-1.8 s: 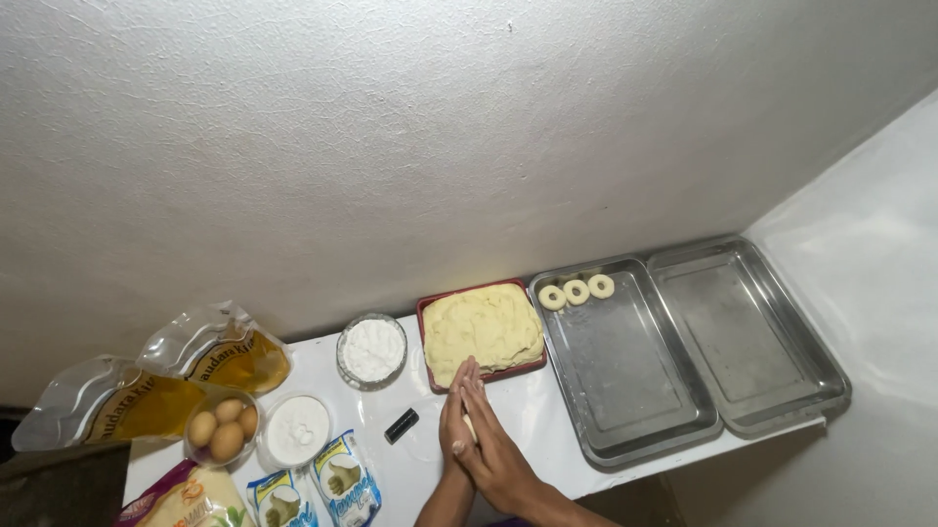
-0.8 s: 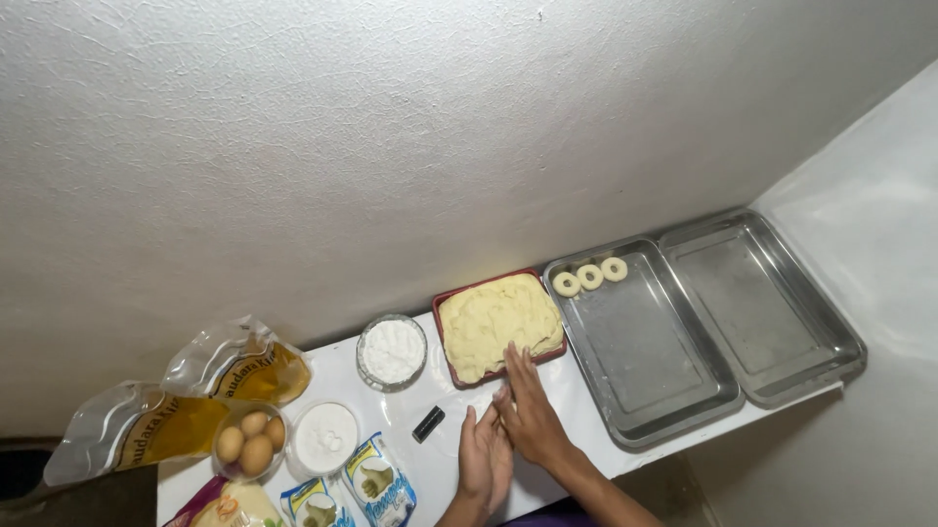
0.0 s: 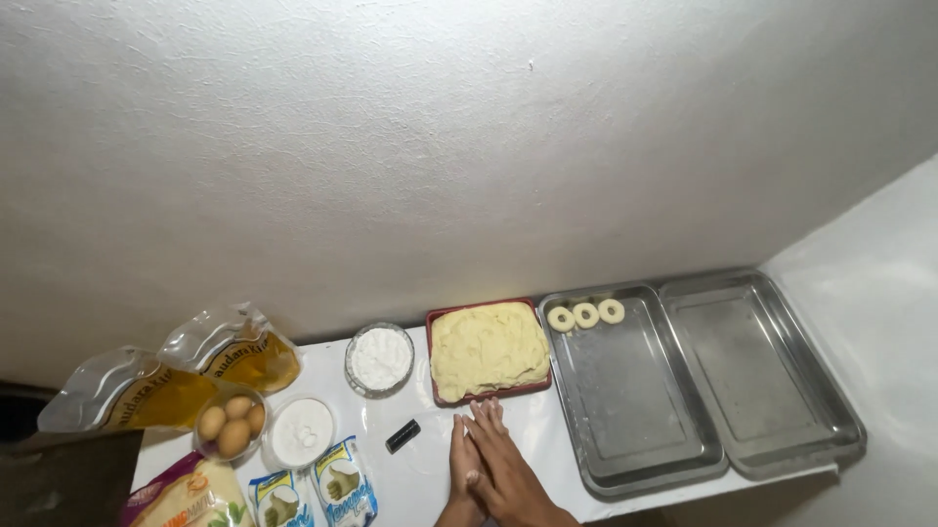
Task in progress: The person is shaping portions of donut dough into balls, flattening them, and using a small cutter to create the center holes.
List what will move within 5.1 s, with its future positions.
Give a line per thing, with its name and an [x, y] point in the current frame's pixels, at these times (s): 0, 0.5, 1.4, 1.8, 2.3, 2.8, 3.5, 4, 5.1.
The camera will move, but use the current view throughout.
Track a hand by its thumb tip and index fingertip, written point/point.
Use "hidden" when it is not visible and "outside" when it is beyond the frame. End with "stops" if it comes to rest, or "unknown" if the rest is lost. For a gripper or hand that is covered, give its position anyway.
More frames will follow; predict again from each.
left hand: [457, 417]/[490, 401] [462, 418]/[496, 393] [470, 414]/[508, 396] [455, 404]/[489, 383] [454, 397]/[488, 377] [455, 401]/[492, 381] [454, 389]/[487, 370] [488, 398]/[502, 378] [484, 397]/[494, 379]
right hand: [466, 467]/[470, 415] [483, 450]/[480, 406] [470, 398]/[477, 356] [453, 443]/[457, 390] [452, 457]/[453, 401] [457, 457]/[452, 412] [455, 446]/[458, 382] [524, 350]/[514, 361] [518, 389]/[515, 380]

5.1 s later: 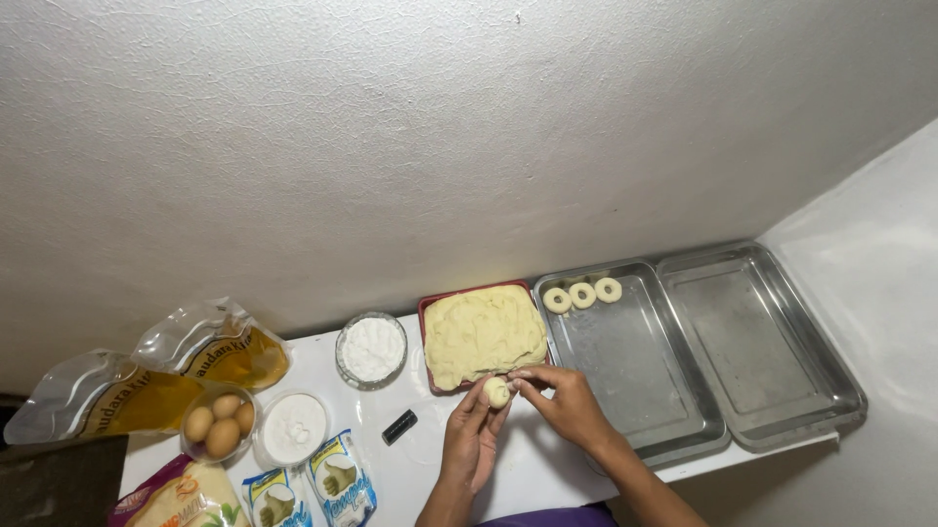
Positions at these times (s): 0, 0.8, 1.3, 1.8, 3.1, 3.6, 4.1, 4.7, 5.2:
left hand: [483, 394]/[493, 375] [481, 396]/[488, 379] [480, 396]/[488, 382] [490, 397]/[497, 379] [447, 384]/[476, 361] [455, 381]/[472, 347] [467, 391]/[495, 364] [504, 408]/[525, 393] [485, 402]/[507, 385]
right hand: [519, 385]/[515, 376] [511, 389]/[506, 380] [503, 396]/[499, 385] [516, 363]/[505, 361] [453, 477]/[463, 395] [467, 482]/[464, 399] [456, 474]/[457, 405] [487, 407]/[487, 360] [478, 400]/[472, 362]

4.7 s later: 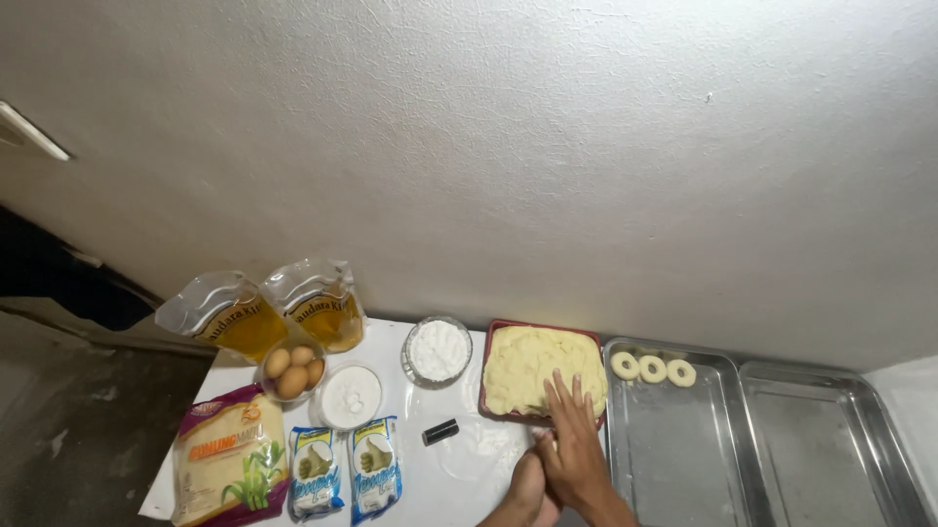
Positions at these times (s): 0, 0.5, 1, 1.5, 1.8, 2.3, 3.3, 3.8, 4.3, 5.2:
small pale dough ball: hidden hidden hidden [540, 435] [543, 433] [548, 431] hidden hidden [560, 431] [540, 443]
left hand: [544, 436]/[567, 428] [527, 424]/[552, 415] [491, 411]/[541, 404] [486, 405]/[541, 406] [466, 386]/[515, 375] [505, 408]/[555, 406] [513, 408]/[542, 389] [488, 402]/[531, 395] [529, 420]/[564, 413] [514, 410]/[555, 401]
right hand: [537, 427]/[548, 382] [528, 418]/[531, 380] [534, 406]/[553, 362] [541, 399]/[564, 357] [472, 445]/[491, 397] [549, 382]/[561, 347] [494, 461]/[506, 404] [493, 460]/[516, 398] [573, 369]/[565, 353] [519, 428]/[536, 371]

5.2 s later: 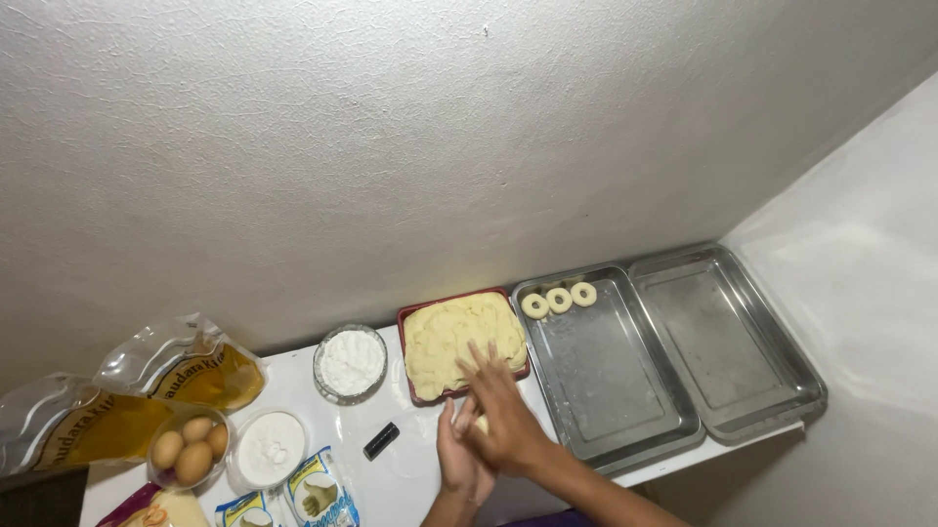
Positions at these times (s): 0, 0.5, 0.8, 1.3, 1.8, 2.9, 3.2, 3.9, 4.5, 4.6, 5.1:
small pale dough ball: [482, 425] [495, 404] [495, 404] [494, 404] [494, 405] [473, 426] [467, 432] [431, 445] [516, 390] [518, 387] [443, 409]
left hand: [452, 402]/[490, 377] [452, 396]/[494, 371] [433, 388]/[461, 357] [434, 391]/[465, 363] [460, 406]/[490, 382] [442, 414]/[484, 382] [424, 401]/[473, 380] [440, 450]/[433, 425] [449, 436]/[442, 411] [443, 435]/[439, 416] [413, 442]/[416, 425]
right hand: [454, 421]/[459, 358] [483, 366]/[496, 318] [437, 509]/[429, 425] [443, 505]/[445, 422] [493, 351]/[489, 332] [459, 439]/[444, 371] [446, 456]/[445, 390] [552, 370]/[543, 368] [519, 415]/[525, 382] [512, 419]/[524, 380] [494, 425]/[495, 410]

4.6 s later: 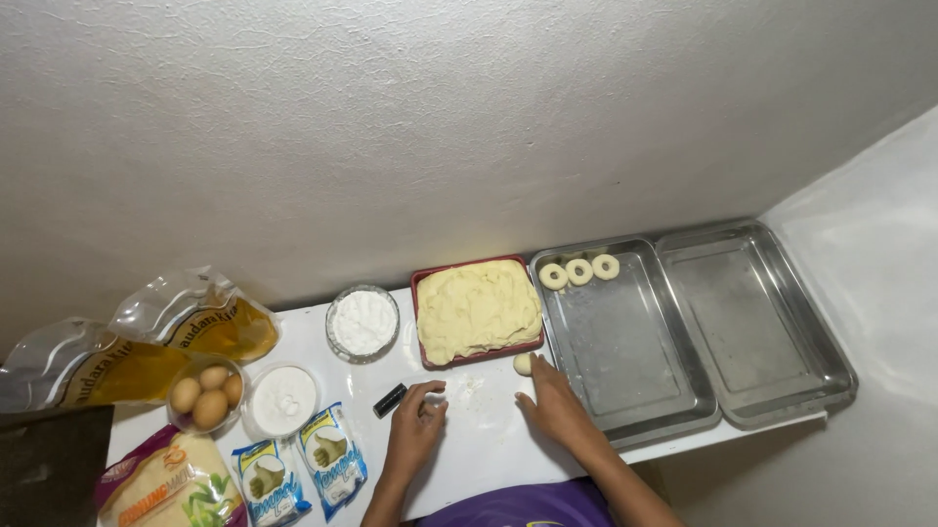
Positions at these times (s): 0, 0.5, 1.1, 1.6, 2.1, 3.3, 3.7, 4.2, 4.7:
small pale dough ball: [525, 363] [448, 381] [498, 410] [498, 407] hidden hidden hidden [490, 383] [481, 401]
left hand: [446, 408]/[444, 389] [417, 413]/[421, 396] [441, 415]/[454, 390] [458, 410]/[466, 394] [451, 370]/[493, 353] [461, 373]/[494, 348] [466, 371]/[492, 347] [471, 375]/[497, 360] [466, 374]/[490, 348]
right hand: [517, 396]/[531, 357] [498, 400]/[500, 385] [505, 421]/[505, 380] [496, 422]/[498, 396] [460, 436]/[466, 372] [436, 469]/[430, 397] [452, 429]/[456, 370] [510, 321]/[496, 313] [453, 408]/[466, 345]

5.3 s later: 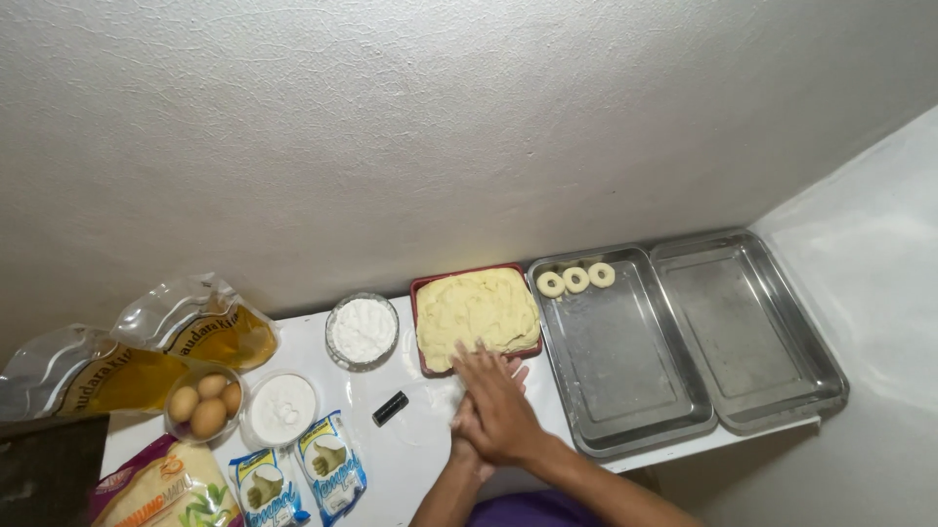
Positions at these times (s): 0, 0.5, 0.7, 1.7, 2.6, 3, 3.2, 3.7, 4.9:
small pale dough ball: [469, 404] [461, 407] [471, 402] [423, 405] [419, 410] [420, 411] [429, 408] [429, 408] [495, 398]
left hand: [461, 377]/[494, 354] [467, 415]/[464, 391] [480, 413]/[477, 389] [439, 410]/[427, 390] [434, 414]/[425, 394] [436, 415]/[427, 396] [444, 413]/[434, 392] [445, 414]/[437, 393] [496, 418]/[488, 383]
right hand: [450, 416]/[456, 356] [522, 374]/[524, 383] [519, 389]/[513, 386] [485, 439]/[464, 417] [450, 440]/[448, 397] [494, 410]/[509, 367] [481, 460]/[477, 415] [505, 432]/[487, 414] [521, 400]/[515, 388]

